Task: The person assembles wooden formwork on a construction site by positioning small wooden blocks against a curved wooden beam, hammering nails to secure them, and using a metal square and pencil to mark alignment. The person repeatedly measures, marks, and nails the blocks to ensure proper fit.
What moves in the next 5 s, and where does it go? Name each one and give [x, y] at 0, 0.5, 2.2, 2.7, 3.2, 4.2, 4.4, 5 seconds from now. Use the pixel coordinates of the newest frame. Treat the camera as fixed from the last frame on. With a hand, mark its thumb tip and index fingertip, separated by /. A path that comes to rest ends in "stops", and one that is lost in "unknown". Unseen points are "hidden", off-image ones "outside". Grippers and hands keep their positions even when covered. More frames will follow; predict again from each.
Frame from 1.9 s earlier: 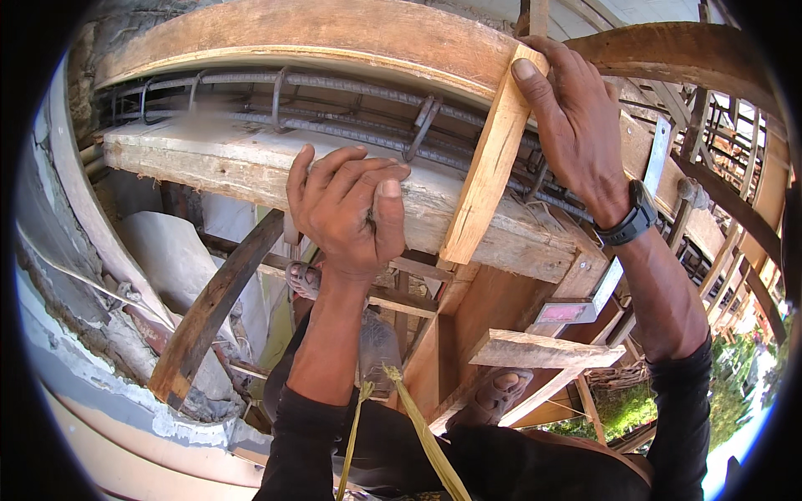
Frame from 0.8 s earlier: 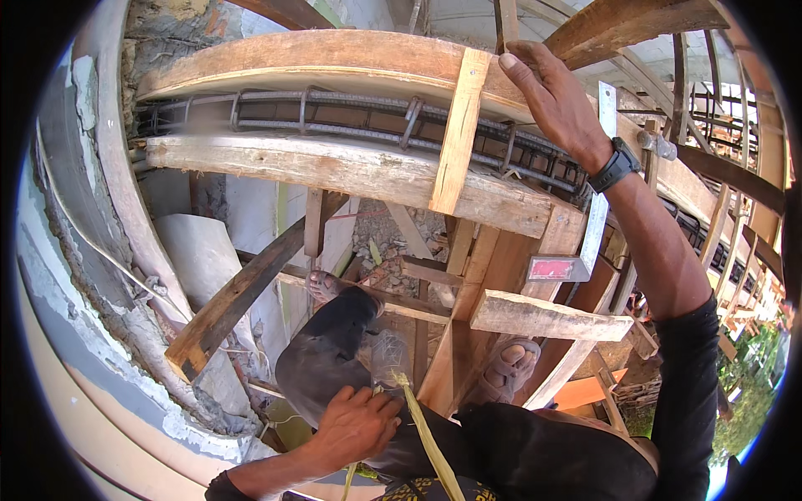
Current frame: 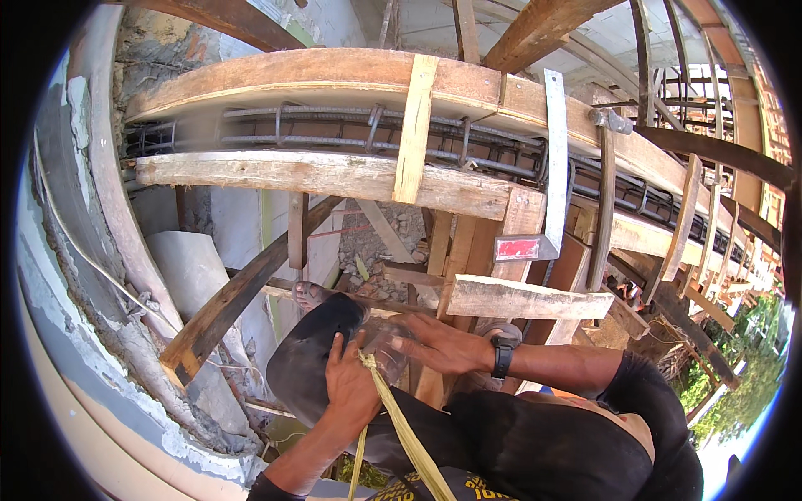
ball-peen hammer with wooden handle: [606, 178] [606, 178] [606, 178] [606, 178] [606, 178] [648, 178] [623, 163] [553, 180]
steel nail: hidden hidden hidden [366, 349] [397, 300] [404, 174] stops
left hand: [387, 370]/[386, 343] [387, 385]/[389, 365] [371, 409]/[373, 397] [344, 353]/[332, 339] [400, 304]/[390, 283] [397, 178]/[400, 169] stops
right hand: [397, 346]/[396, 318] [398, 346]/[397, 327] [402, 344]/[399, 330] [407, 353]/[406, 325] [415, 309]/[411, 318] [623, 217]/[615, 226] [596, 231]/[586, 232] [535, 276]/[537, 251]

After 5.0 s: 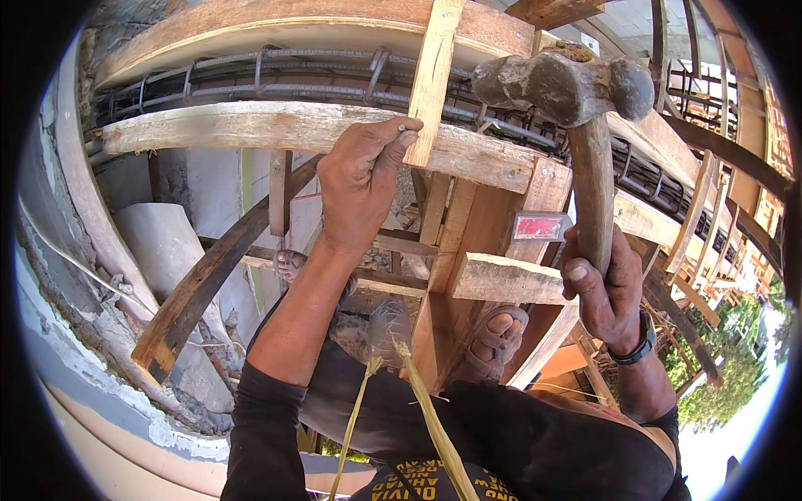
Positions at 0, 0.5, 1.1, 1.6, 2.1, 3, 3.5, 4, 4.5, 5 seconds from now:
ball-peen hammer with wooden handle: [591, 157] [525, 151] [547, 148] [523, 149] [493, 172] [560, 214] [538, 217] [580, 157] [570, 138] [608, 112]
steel nail: [416, 130] [421, 127] [427, 130] [424, 131] [428, 132] [434, 133] [430, 137] stops
left hand: [411, 138]/[413, 124] [420, 139]/[421, 122] [422, 142]/[427, 125] [419, 141]/[425, 125] [417, 147]/[425, 128] [422, 147]/[429, 127] [420, 150]/[426, 128] [359, 3]/outside [405, 1]/outside outside
right hand: [568, 266]/[569, 235] [551, 268]/[548, 237] [551, 274]/[558, 231] [540, 266]/[548, 227] [532, 274]/[543, 243] [536, 279]/[550, 247] [530, 280]/[544, 250] [568, 242]/[570, 240] [569, 218]/[575, 218] [593, 162]/[592, 159]

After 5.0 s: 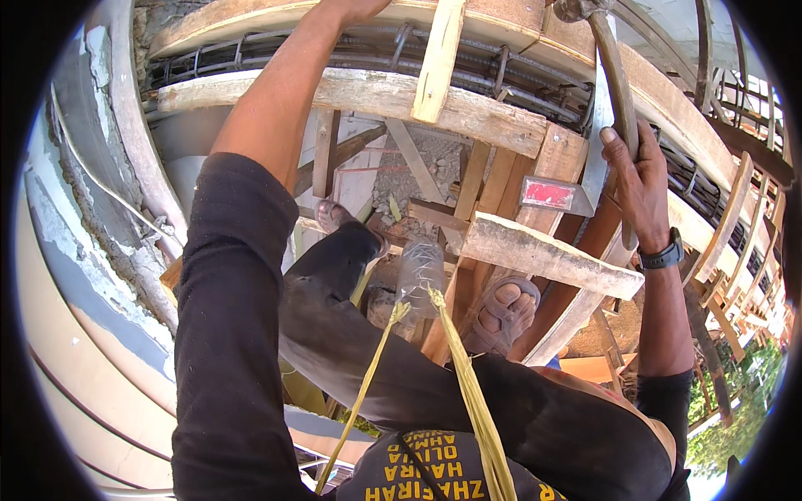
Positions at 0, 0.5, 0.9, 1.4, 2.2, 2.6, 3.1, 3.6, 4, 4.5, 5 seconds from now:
ball-peen hammer with wooden handle: [614, 75] [607, 87] [592, 72] [640, 115] [624, 161] [619, 150] [553, 241] [544, 247] [565, 267] [529, 234] [584, 354]
right hand: [607, 131]/[611, 132] [599, 127]/[600, 118] [600, 136]/[604, 137] [640, 188]/[640, 184] [591, 245]/[600, 207] [561, 235]/[577, 224] [513, 279]/[520, 277] [489, 278]/[515, 254] [506, 269]/[513, 265] [492, 273]/[508, 255] [497, 314]/[520, 304]

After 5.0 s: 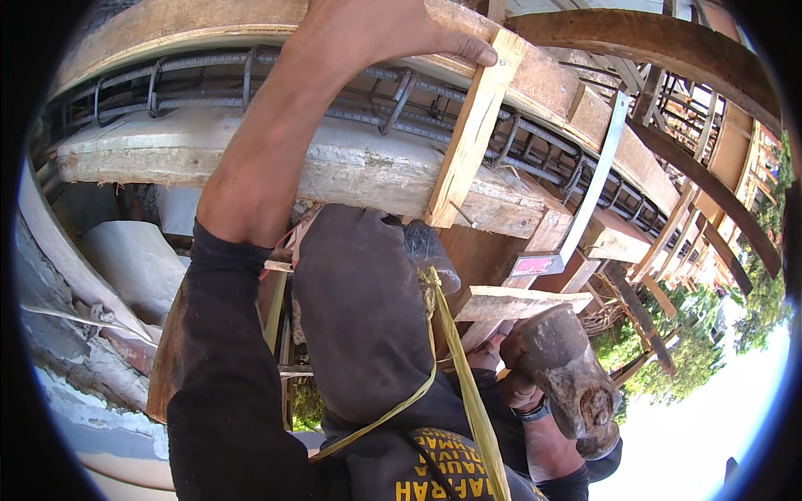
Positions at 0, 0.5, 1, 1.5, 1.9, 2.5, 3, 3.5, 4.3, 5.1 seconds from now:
ball-peen hammer with wooden handle: [558, 376] [538, 323] [503, 291] [559, 377] [506, 295] [547, 339] [513, 285] [548, 380] [526, 293] [501, 260]
left hand: [478, 57]/[397, 6] [466, 53]/[386, 8] [476, 56]/[394, 5] [477, 56]/[391, 4] [478, 53]/[392, 5] [471, 31]/[397, 6] [465, 23]/outside [466, 23]/[394, 6] [466, 21]/[390, 3] [477, 22]/[395, 9]
right hand: [482, 353]/[498, 341] [500, 352]/[500, 337] [486, 340]/[490, 311] [481, 344]/[488, 321] [484, 329]/[485, 317] [498, 354]/[496, 324] [499, 322]/[496, 323] [496, 345]/[495, 329] [515, 342]/[501, 331] [518, 319]/[497, 320]

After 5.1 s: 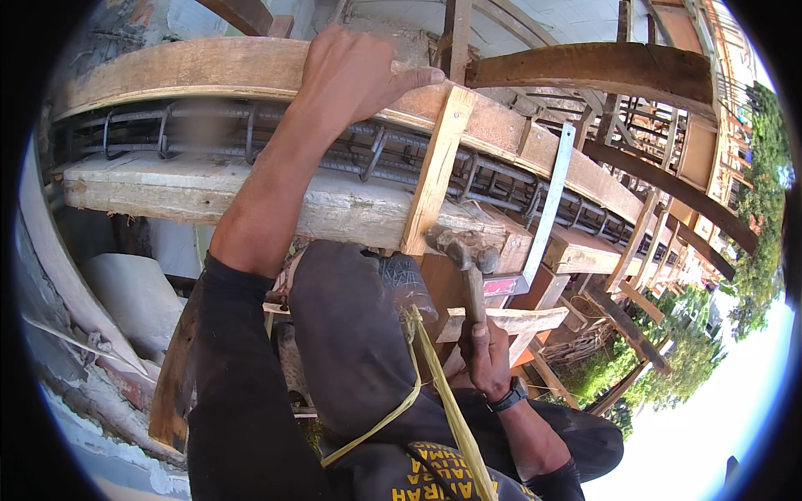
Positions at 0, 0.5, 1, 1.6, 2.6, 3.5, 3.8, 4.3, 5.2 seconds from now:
ball-peen hammer with wooden handle: [472, 283] [513, 317] [650, 285] [610, 228] [614, 239] stops
pale weathered wooden slat: hidden hidden [650, 249] [650, 249] [648, 248] [654, 260] [605, 250] [312, 171] [95, 119]
left hand: [439, 82]/[372, 72] [435, 83]/[377, 76] [400, 62]/[354, 55] [404, 131]/[365, 79] [541, 267]/[543, 215] [552, 272]/[547, 217] [590, 269]/[575, 233] [345, 201]/[299, 150] [108, 129]/[87, 133]
right hand: [494, 334]/[476, 340] [483, 347]/[459, 349] [643, 309]/[646, 313] [585, 241]/[590, 235] [635, 251]/[641, 254] [634, 276]/[645, 269] [584, 301]/[603, 253] [557, 309]/[555, 255] [564, 249]/[555, 227]

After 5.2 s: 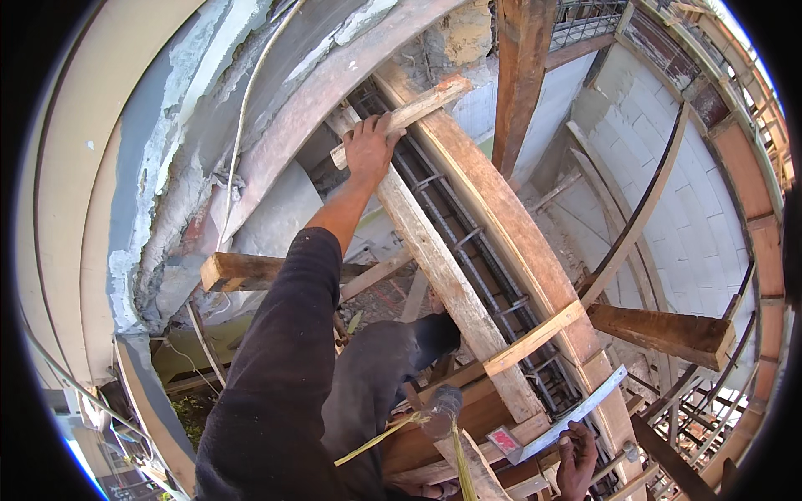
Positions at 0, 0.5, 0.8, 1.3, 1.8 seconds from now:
left hand: [399, 132]/[386, 114] [393, 131]/[378, 103] [360, 172]/[344, 140] [270, 210]/[256, 201] [245, 204]/[246, 193]

